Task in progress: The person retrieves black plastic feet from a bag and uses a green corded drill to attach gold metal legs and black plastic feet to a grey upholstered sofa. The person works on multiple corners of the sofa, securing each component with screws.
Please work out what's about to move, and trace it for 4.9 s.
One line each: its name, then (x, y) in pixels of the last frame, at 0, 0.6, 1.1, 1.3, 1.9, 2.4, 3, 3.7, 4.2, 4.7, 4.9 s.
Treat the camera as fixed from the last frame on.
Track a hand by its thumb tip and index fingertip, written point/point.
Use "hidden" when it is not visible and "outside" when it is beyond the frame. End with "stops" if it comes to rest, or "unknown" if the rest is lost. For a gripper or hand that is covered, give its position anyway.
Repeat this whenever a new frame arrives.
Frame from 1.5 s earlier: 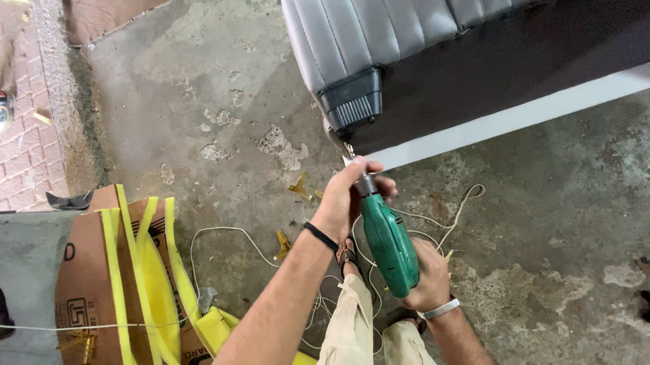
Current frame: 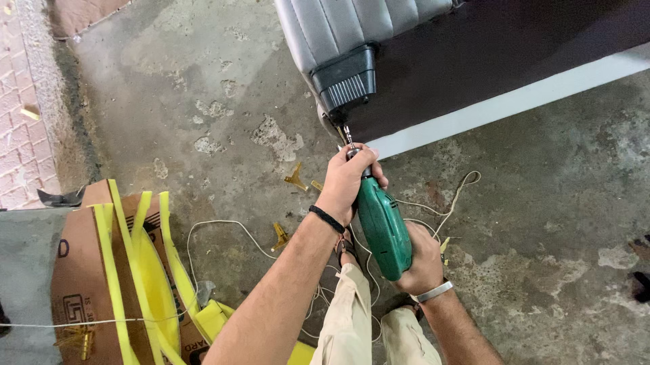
green corded drill: (380, 219) (378, 217) (379, 217) (381, 216) (380, 208) (380, 206) (383, 205) (386, 237) (387, 276) (394, 260) (421, 248)
left hand: (374, 153)/(370, 156) (370, 148)/(367, 152) (375, 150)/(364, 148) (381, 159)/(366, 151) (383, 174)/(384, 173) (381, 172)/(383, 170) (382, 168)/(385, 167) (383, 193)/(381, 187) (395, 216)/(384, 223) (362, 169)/(375, 192) (329, 89)/(327, 102)
right hand: (383, 257)/(390, 229) (383, 255)/(389, 226) (385, 251)/(391, 224) (384, 251)/(392, 229) (384, 243)/(390, 214) (381, 237)/(388, 213) (372, 234)/(388, 210) (389, 272)/(402, 241) (397, 316)/(412, 274) (405, 313)/(425, 274) (426, 302)/(450, 265)

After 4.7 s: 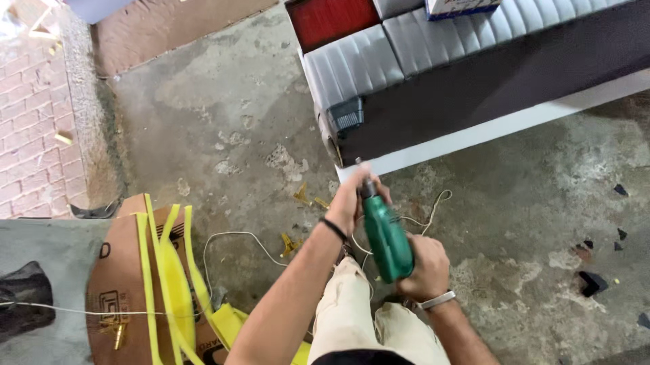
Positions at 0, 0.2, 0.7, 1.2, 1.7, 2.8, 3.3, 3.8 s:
green corded drill: (384, 231) (401, 225) (407, 215) (411, 171) (433, 129) (413, 106) (403, 111) (399, 112)
left hand: (363, 174)/(371, 188) (339, 127)/(336, 136) (340, 132)/(338, 139) (345, 123)/(342, 125) (428, 70)/(422, 87) (367, 23)/(381, 34) (356, 29)/(370, 42) (350, 32)/(365, 47)
right hand: (391, 267)/(403, 240) (405, 260)/(419, 235) (409, 253)/(423, 225) (409, 204)/(424, 177) (447, 167)/(450, 128) (429, 145)/(431, 107) (417, 156)/(416, 107) (419, 145)/(426, 114)

